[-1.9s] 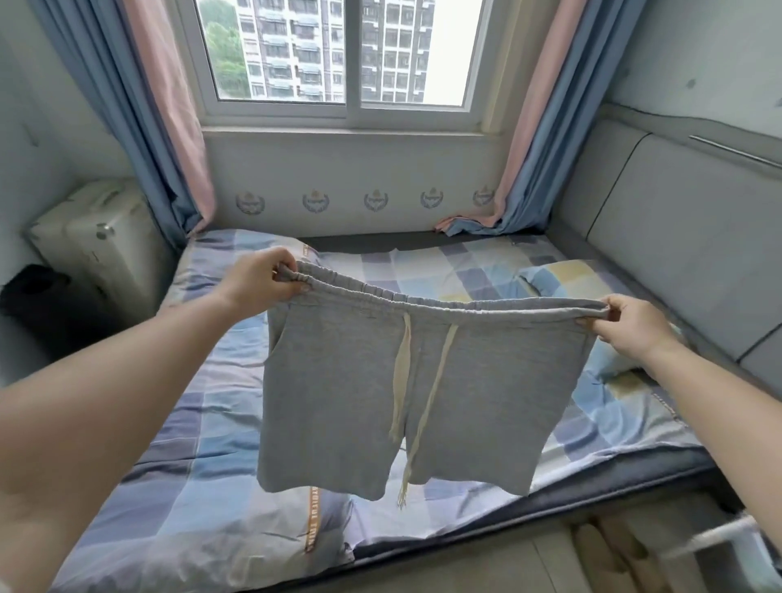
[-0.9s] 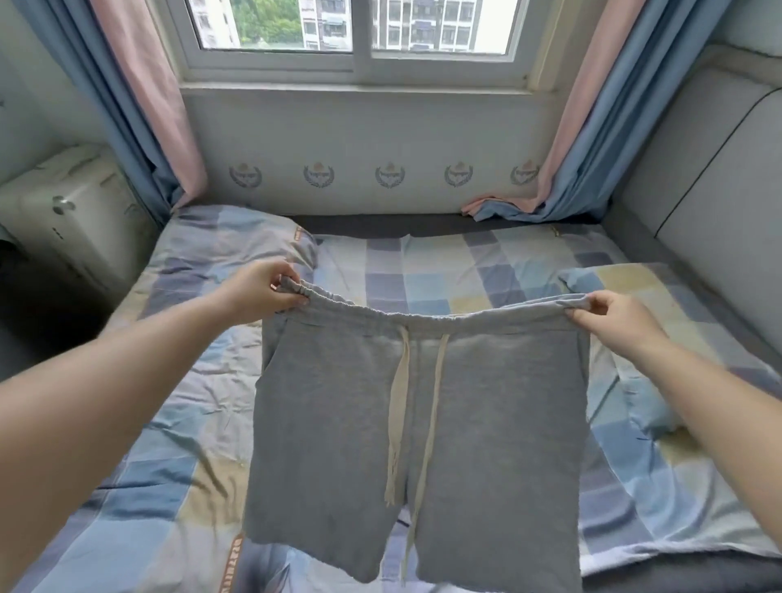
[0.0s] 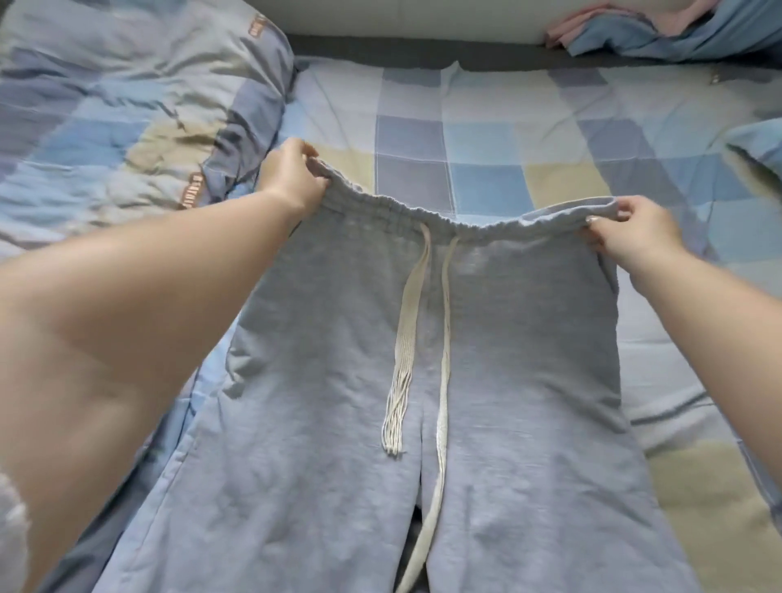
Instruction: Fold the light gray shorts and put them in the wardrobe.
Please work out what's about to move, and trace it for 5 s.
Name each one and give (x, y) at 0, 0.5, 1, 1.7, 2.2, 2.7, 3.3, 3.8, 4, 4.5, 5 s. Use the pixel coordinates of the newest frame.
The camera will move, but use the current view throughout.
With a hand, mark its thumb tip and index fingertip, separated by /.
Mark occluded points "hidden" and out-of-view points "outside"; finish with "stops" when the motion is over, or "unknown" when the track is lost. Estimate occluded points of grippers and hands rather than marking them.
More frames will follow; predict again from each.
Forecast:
light gray drawstring shorts: (425, 416) (403, 435) (396, 470) (467, 479) (550, 459) (532, 470) (535, 493) (534, 488) (529, 470) (535, 487) (527, 466)
left hand: (326, 173)/(310, 151) (283, 310)/(282, 295) (246, 352)/(262, 329) (368, 266)/(377, 259) (622, 340)/(633, 335) (630, 413)/(624, 371) outside/(438, 584) outside outside outside/(450, 581) outside/(486, 519)
right hand: (583, 220)/(595, 208) (410, 380)/(412, 353) outside/(125, 528) (421, 539)/(396, 536) outside outside outside outside outside outside (564, 559)/(592, 506)

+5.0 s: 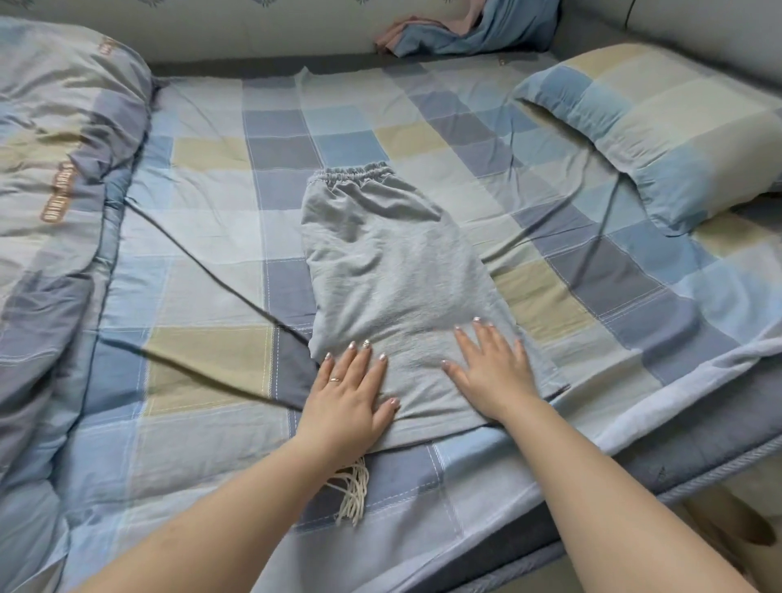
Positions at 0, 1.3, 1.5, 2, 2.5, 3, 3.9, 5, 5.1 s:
light gray drawstring shorts: (406, 306) (386, 346) (375, 307) (376, 266) (380, 273) (372, 270) (373, 265) (371, 276) (371, 278)
left hand: (395, 392)/(381, 346) (300, 458)/(339, 425) (306, 366)/(326, 346) (282, 221)/(294, 214) (293, 205)/(302, 192) (311, 201)/(307, 171) (319, 328)/(308, 322) (345, 249)/(321, 218) (334, 247)/(307, 219)
right hand: (445, 358)/(459, 322) (532, 436)/(519, 439) (541, 327)/(506, 330) (447, 210)/(439, 212) (415, 210)/(413, 189) (394, 206)/(395, 185) (463, 302)/(468, 297) (389, 253)/(410, 225) (394, 252)/(418, 227)

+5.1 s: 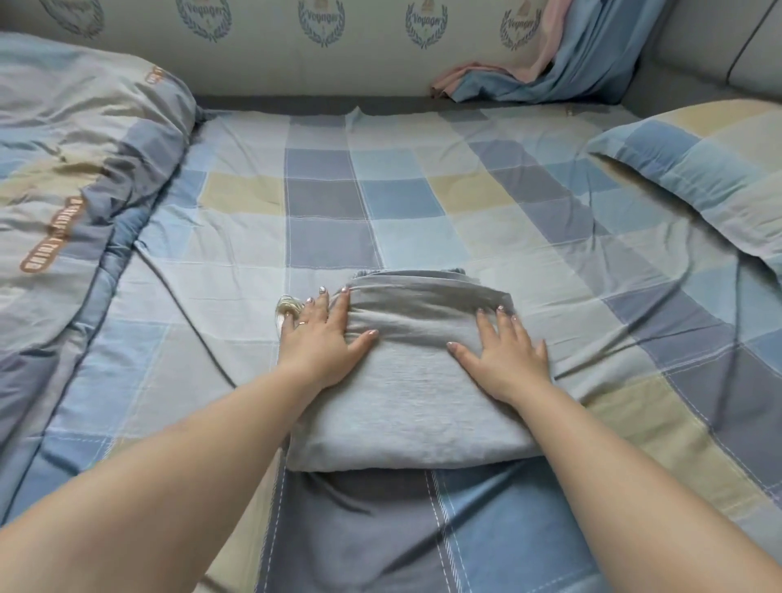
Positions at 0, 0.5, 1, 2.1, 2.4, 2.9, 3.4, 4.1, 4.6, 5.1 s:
light gray drawstring shorts: (415, 373) (423, 375) (475, 418) hidden hidden hidden hidden hidden hidden hidden
left hand: (373, 329)/(342, 287) (336, 337)/(321, 349) (371, 359)/(372, 340) unknown
right hand: (450, 343)/(481, 308) (490, 349)/(496, 357) (554, 401)/(553, 378) unknown

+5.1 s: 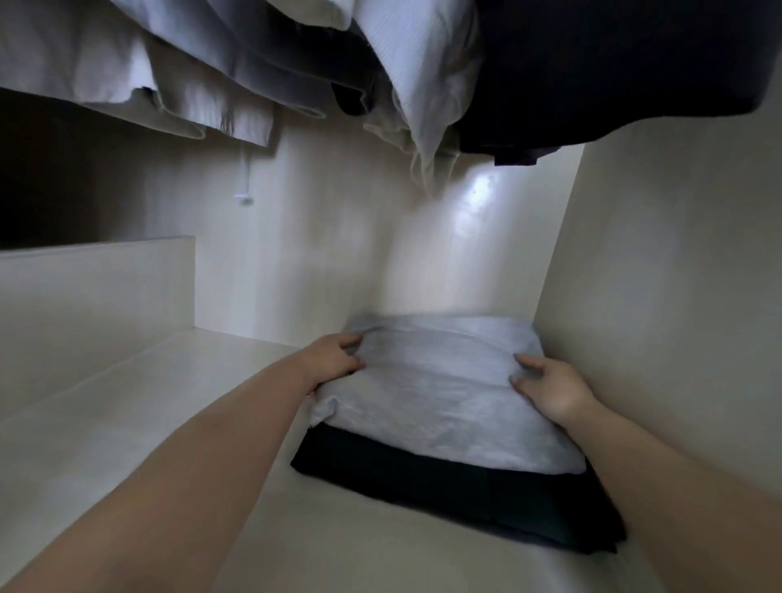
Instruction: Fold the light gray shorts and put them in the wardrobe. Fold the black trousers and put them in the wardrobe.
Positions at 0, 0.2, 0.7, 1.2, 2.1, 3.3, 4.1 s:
light gray drawstring shorts: (442, 391) (437, 390) (436, 391) (438, 395) (506, 129) hidden hidden
left hand: (368, 360)/(368, 333) (385, 323)/(361, 284) (401, 363)/(354, 338) (396, 411)/(376, 371) unknown
right hand: (509, 374)/(515, 354) (493, 345)/(497, 319) (464, 388)/(498, 365) (451, 417)/(473, 386) outside unknown

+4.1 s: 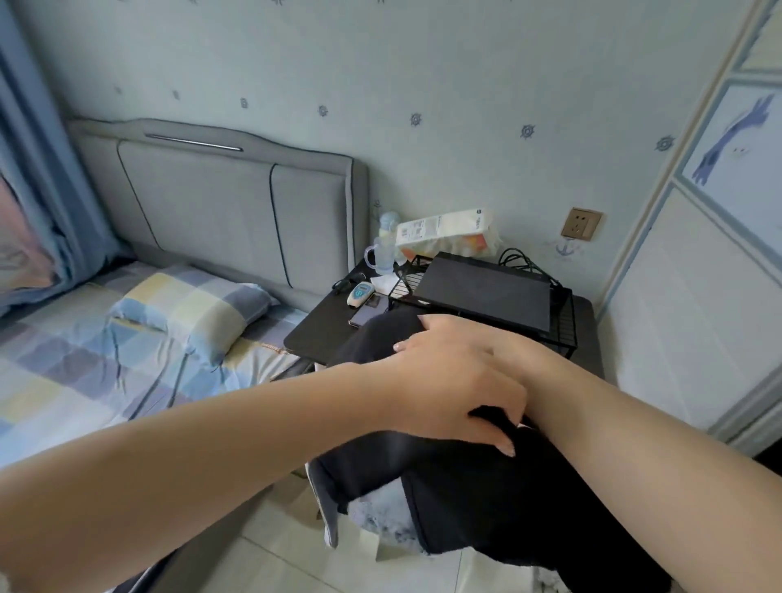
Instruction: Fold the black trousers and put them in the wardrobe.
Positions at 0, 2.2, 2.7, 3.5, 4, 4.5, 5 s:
black trousers: (489, 477) outside outside outside outside outside outside
left hand: (508, 442)/(505, 420) outside outside outside outside outside unknown
right hand: (415, 370)/(402, 357) outside outside outside outside outside outside

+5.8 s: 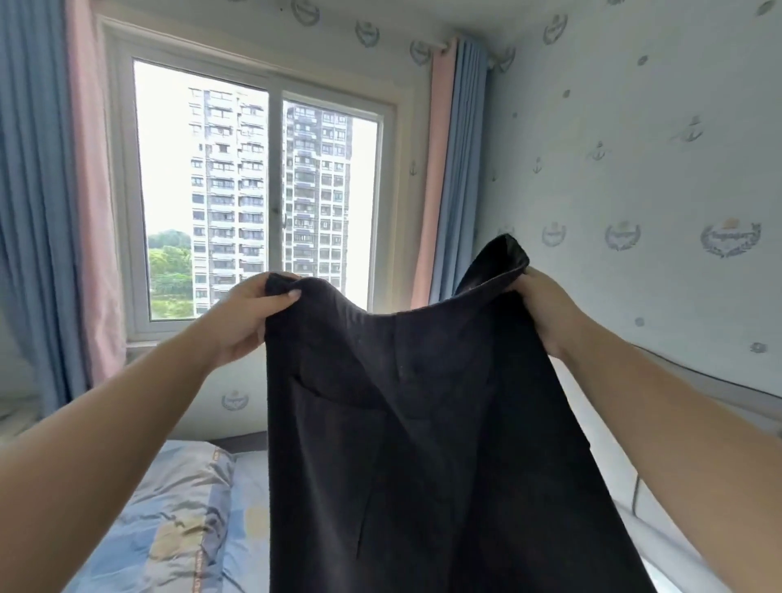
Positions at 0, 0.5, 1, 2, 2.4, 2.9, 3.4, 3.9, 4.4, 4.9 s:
black trousers: (434, 465) (324, 397) (279, 316) outside outside outside outside outside outside outside
left hand: (300, 296)/(307, 286) (165, 278)/(155, 279) (186, 212)/(181, 212) outside outside outside outside outside outside (343, 555)/(344, 542)
right hand: (491, 288)/(477, 277) (401, 252)/(405, 259) (372, 230)/(375, 222) outside outside outside outside outside outside/(389, 579) (377, 561)/(376, 545)

